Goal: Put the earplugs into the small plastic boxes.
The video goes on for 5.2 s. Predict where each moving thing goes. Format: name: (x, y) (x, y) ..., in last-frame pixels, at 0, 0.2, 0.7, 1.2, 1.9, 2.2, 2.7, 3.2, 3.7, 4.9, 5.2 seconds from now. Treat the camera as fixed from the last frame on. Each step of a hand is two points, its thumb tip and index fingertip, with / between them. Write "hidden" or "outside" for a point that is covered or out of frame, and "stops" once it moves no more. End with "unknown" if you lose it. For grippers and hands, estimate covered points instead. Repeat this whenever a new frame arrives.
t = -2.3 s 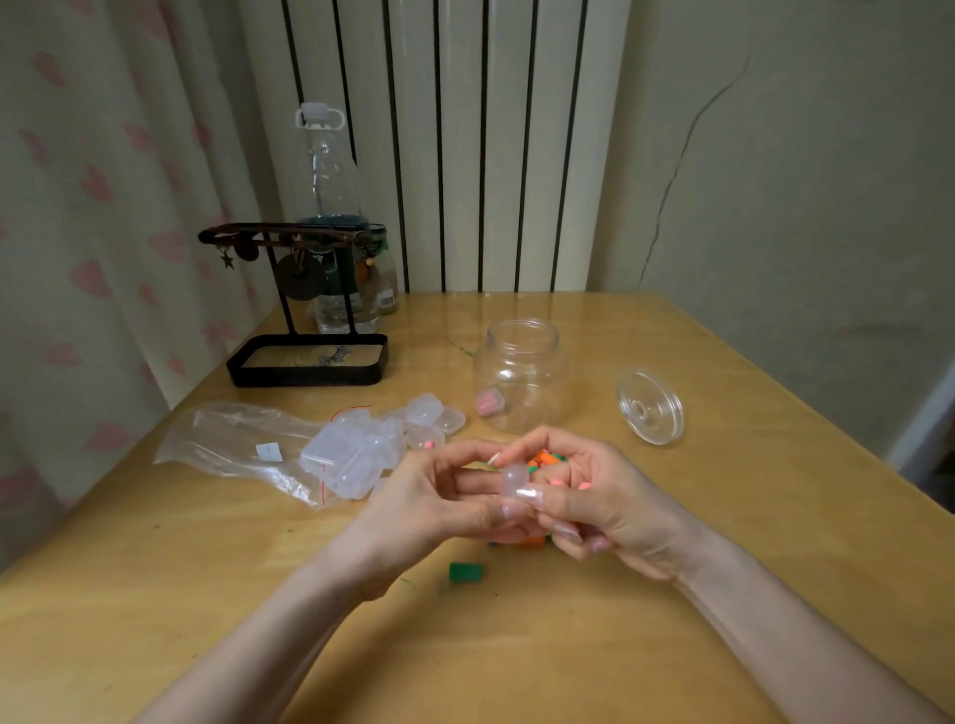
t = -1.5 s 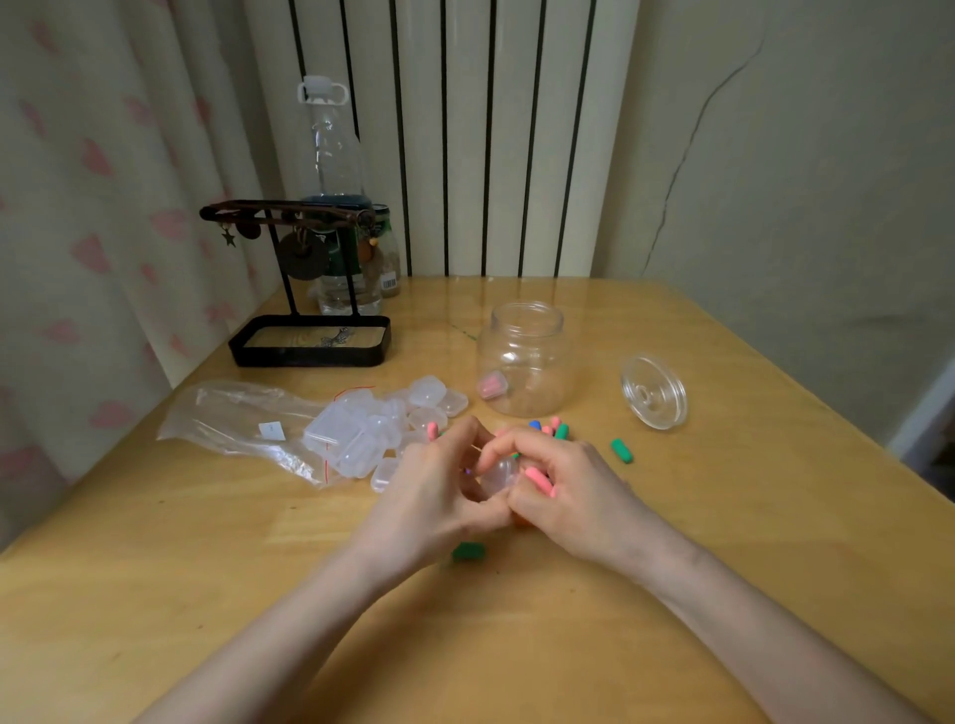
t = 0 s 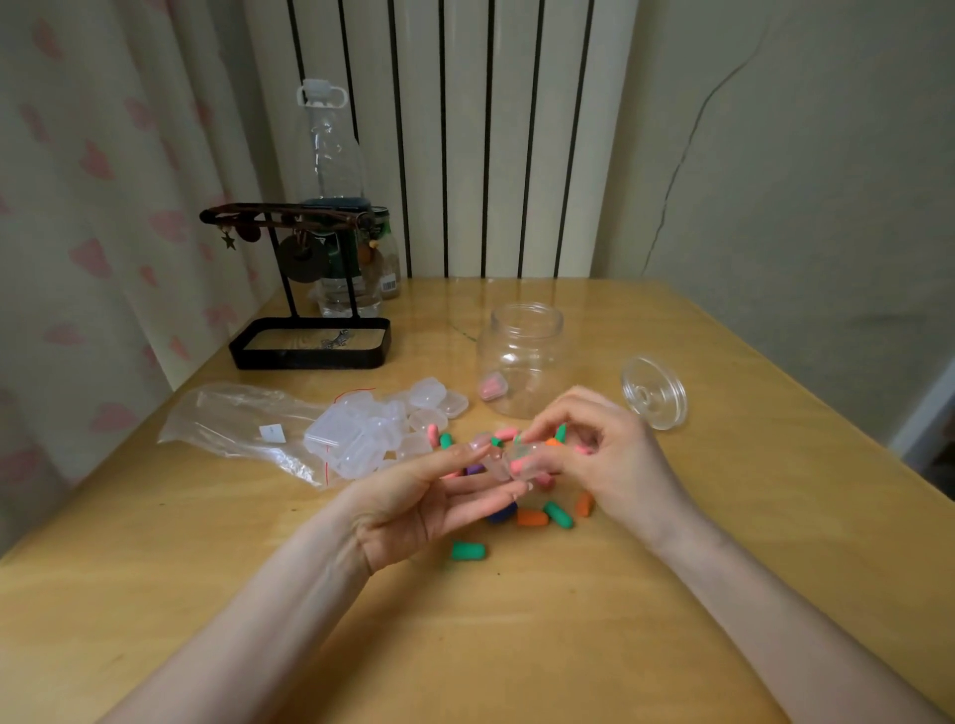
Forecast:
small clear plastic box: (521, 461) (524, 467) (519, 471) (517, 476) (475, 326) (527, 297) (534, 396) stops
pair of pink earplugs: (575, 449) (523, 463) (520, 468) (521, 475) (474, 329) (526, 299) (534, 397) stops
small clear plastic box: hidden hidden hidden hidden (396, 516) (396, 516) (396, 516) (397, 514) (464, 454) (489, 457) (501, 460)
pair of green earplugs: hidden hidden hidden hidden hidden hidden hidden (586, 436) hidden (606, 433) (577, 459)
left hand: (500, 453)/(521, 454) (500, 460)/(523, 463) (494, 455)/(510, 460) (497, 464)/(513, 461) (506, 333)/(485, 322) (537, 296)/(522, 281) (440, 413)/(433, 405) (406, 518)/(423, 481) (479, 496)/(477, 433) (512, 479)/(509, 435) (514, 479)/(515, 444)
right hand: (514, 462)/(529, 452) (549, 429)/(553, 432) (513, 464)/(513, 451) (512, 489)/(511, 469) (536, 477)/(538, 465) (541, 523)/(545, 486) (576, 438)/(572, 435) (569, 440)/(557, 427) (568, 439)/(555, 411) (598, 423)/(562, 422) (508, 497)/(496, 421)

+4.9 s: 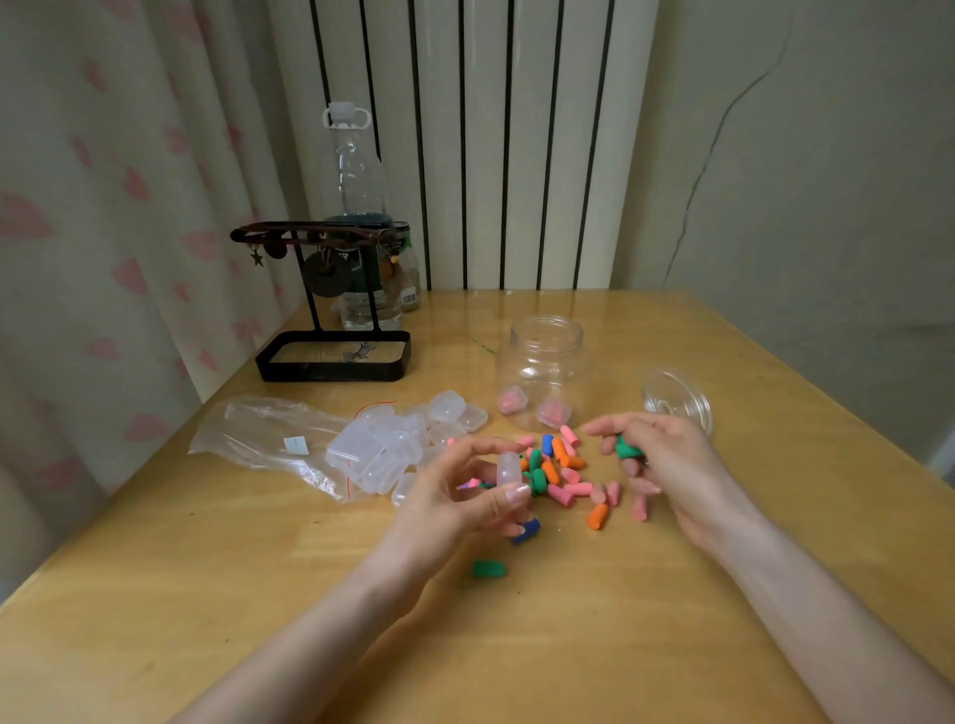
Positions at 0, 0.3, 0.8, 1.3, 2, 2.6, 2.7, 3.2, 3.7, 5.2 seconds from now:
small clear plastic box: (509, 473) (521, 477) (524, 473) (524, 466) (521, 499) (524, 507) (524, 507) (524, 495) (523, 493) (532, 508)
pair of green earplugs: (628, 449) (599, 478) (588, 490) (602, 471) (573, 490) (574, 496) (572, 496) (562, 496) (556, 498) (575, 494)
left hand: (532, 497)/(529, 452) (535, 497)/(535, 461) (526, 497)/(539, 465) (506, 474)/(525, 463) (533, 490)/(542, 475) (539, 505)/(540, 489) (541, 507)/(539, 489) (539, 503)/(547, 484) (544, 505)/(548, 490) (538, 527)/(542, 486)
right hand: (620, 439)/(583, 438) (529, 515)/(516, 438) (526, 512)/(517, 449) (537, 483)/(533, 453) (522, 513)/(503, 480) (528, 531)/(511, 495) (529, 530)/(509, 497) (527, 534)/(495, 488) (535, 518)/(504, 492) (536, 535)/(521, 497)

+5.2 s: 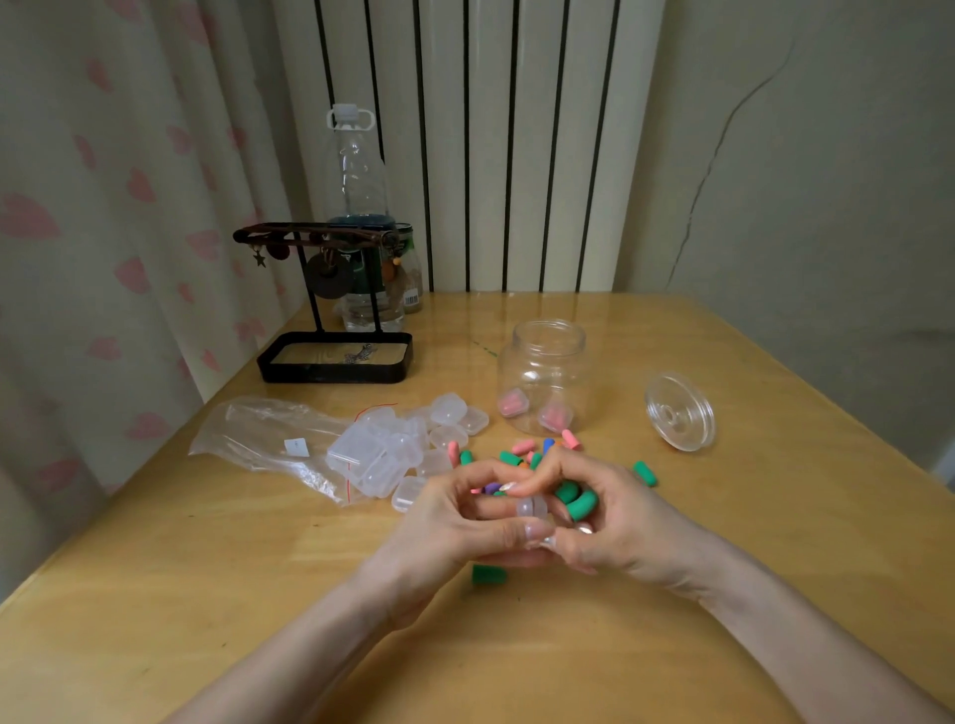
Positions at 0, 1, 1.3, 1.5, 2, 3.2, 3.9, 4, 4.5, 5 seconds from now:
small clear plastic box: (533, 514) (525, 481) (516, 479) (517, 478) (457, 437) (530, 385) stops
pair of green earplugs: (576, 500) (555, 459) (544, 473) (535, 479) (453, 437) (531, 387) stops
small clear plastic box: (407, 494) (407, 494) (407, 494) (407, 494) (407, 494) (407, 494) (412, 495) (419, 491) (503, 513) (511, 492)
pair of pink earplugs: hidden hidden hidden hidden hidden (592, 487) (578, 487) (576, 486) (562, 486) (571, 493)
left hand: (539, 533)/(543, 492) (523, 489)/(548, 471) (513, 476)/(544, 463) (514, 464)/(540, 459) (502, 451)/(487, 442) (382, 439)/(376, 427) (403, 533)/(422, 488) (430, 519)/(440, 470) (515, 521)/(526, 482) (531, 514)/(528, 461)
right hand: (537, 542)/(522, 503) (550, 457)/(541, 439) (537, 483)/(539, 472) (526, 474)/(536, 467) (587, 458)/(584, 444) (586, 495)/(569, 484) (572, 461)/(562, 450) (571, 464)/(553, 457) (508, 515)/(498, 485) (507, 522)/(516, 468)

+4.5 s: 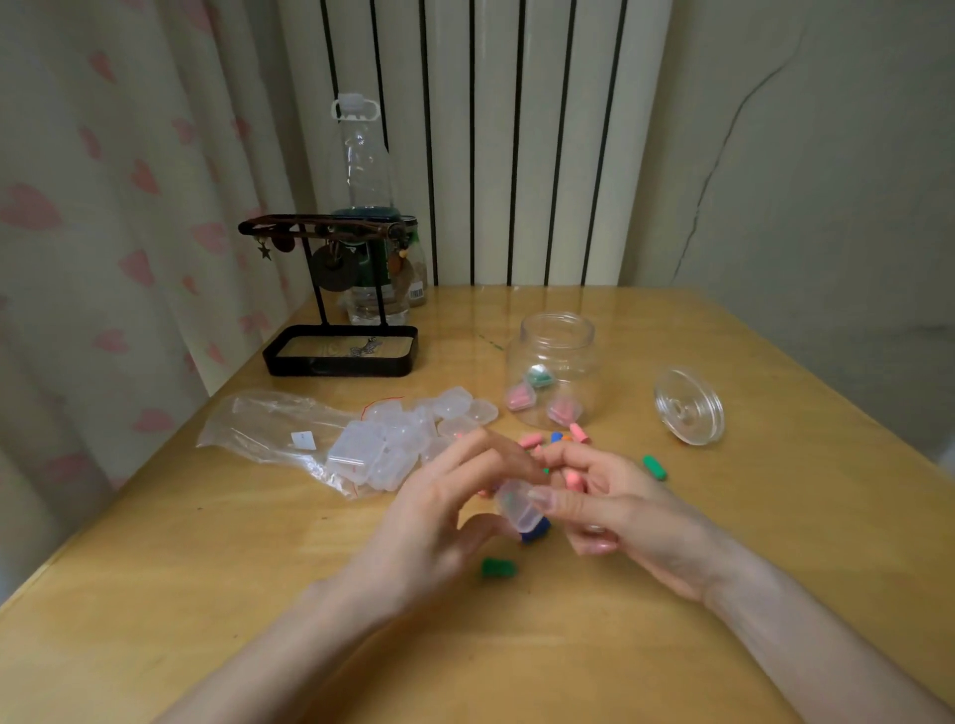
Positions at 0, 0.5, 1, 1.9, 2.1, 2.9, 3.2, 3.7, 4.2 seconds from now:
small clear plastic box: (519, 505) (526, 484) (542, 496) (522, 498) (521, 499) (521, 502) stops
pair of pink earplugs: (573, 479) (583, 486) (582, 493) (580, 505) (572, 504) (572, 510) (573, 512) (573, 522) (573, 514)
left hand: (526, 514)/(537, 475) (542, 506)/(538, 453) (548, 544)/(562, 452) (540, 549)/(535, 477) (544, 538)/(528, 484) (540, 535)/(521, 498) (520, 546)/(508, 496) (539, 557)/(520, 505) (526, 539)/(525, 502)
right hand: (520, 508)/(508, 478) (517, 515)/(527, 461) (538, 503)/(517, 505) (529, 530)/(530, 501) (523, 521)/(528, 494) (526, 509)/(521, 489) (522, 524)/(533, 499) (522, 535)/(533, 501) (520, 525)/(528, 490)

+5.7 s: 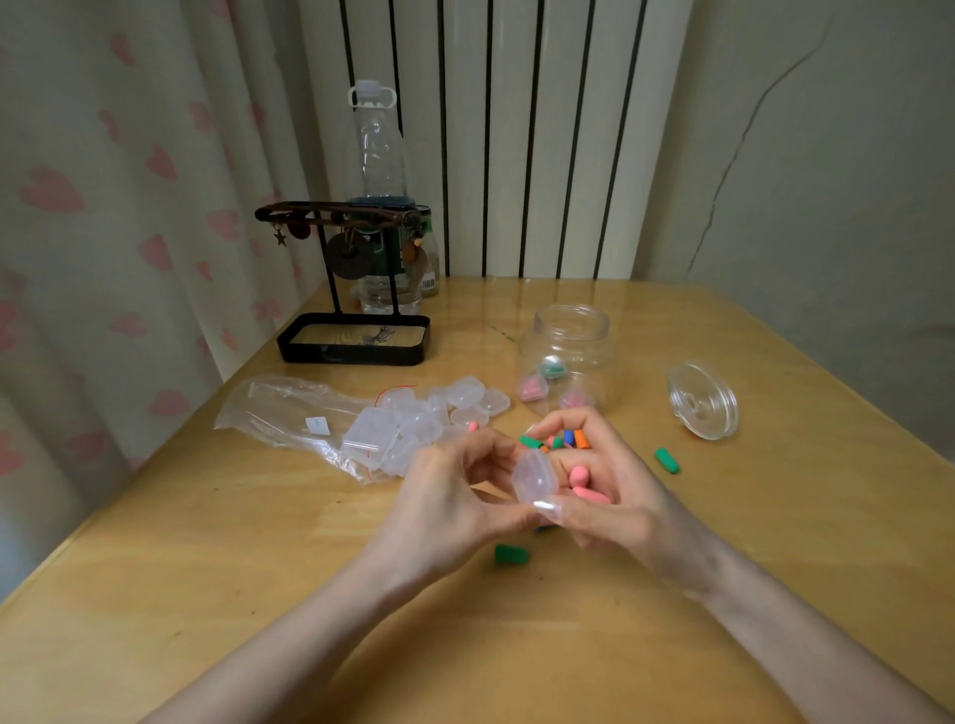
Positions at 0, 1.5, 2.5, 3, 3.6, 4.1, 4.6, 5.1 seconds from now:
small clear plastic box: (536, 479) (540, 456) (547, 489) (504, 472) (468, 385) (573, 372) stops
pair of pink earplugs: (585, 487) (616, 463) (550, 475) (500, 475) (468, 385) (572, 373) stops
left hand: (557, 519)/(536, 475) (522, 466)/(524, 443) (533, 483)/(535, 472) (535, 505)/(526, 462) (490, 377)/(492, 377) (594, 314)/(582, 298) (400, 385)/(377, 392) (455, 449)/(452, 437)
right hand: (540, 507)/(533, 444) (577, 472)/(563, 440) (546, 461)/(553, 447) (531, 515)/(515, 435) (571, 499)/(568, 494) (622, 452)/(598, 452) (584, 410)/(617, 433) (589, 409)/(612, 422)

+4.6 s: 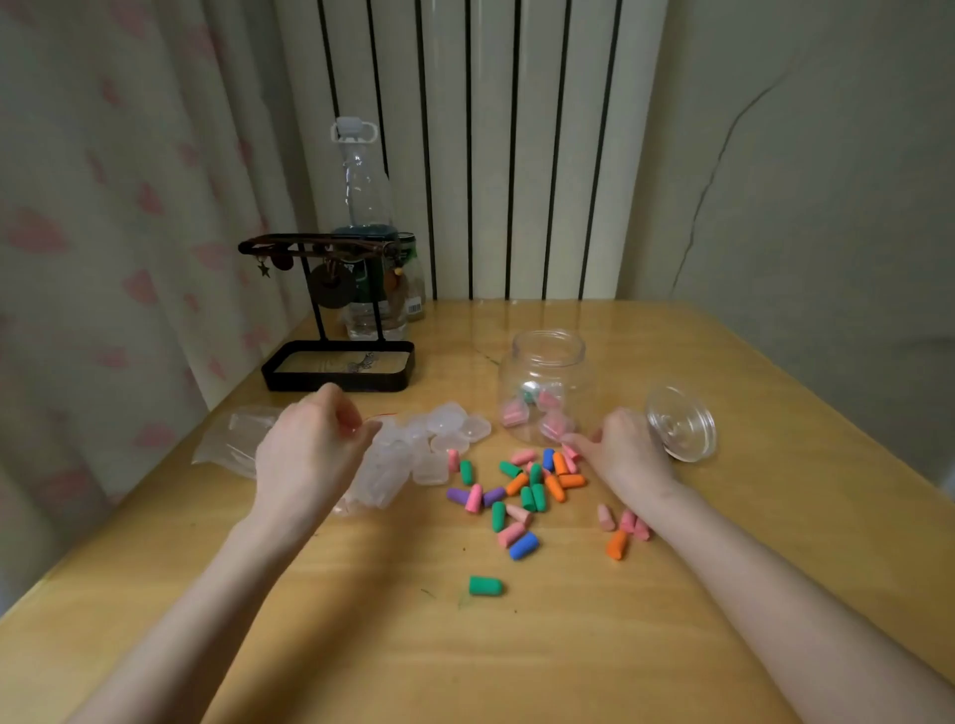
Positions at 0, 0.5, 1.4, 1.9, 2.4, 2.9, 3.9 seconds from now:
small clear plastic box: (430, 469) (436, 469) (448, 483) (462, 493) (477, 467) (502, 482) (507, 512)
pair of pink earplugs: (570, 452) (573, 471) (579, 515) (570, 522) (564, 490) (568, 500) (556, 512)
left hand: (377, 415)/(354, 424) (433, 478)/(432, 465) (469, 493)/(464, 439) (432, 509)/(468, 478) (495, 468)/(494, 452) (511, 508)/(513, 461) (531, 556)/(503, 504)
right hand: (564, 434)/(597, 457) (568, 433)/(592, 446) (549, 490)/(512, 481) (547, 505)/(508, 498) (490, 520)/(496, 430) (499, 513)/(489, 458) (514, 537)/(506, 503)

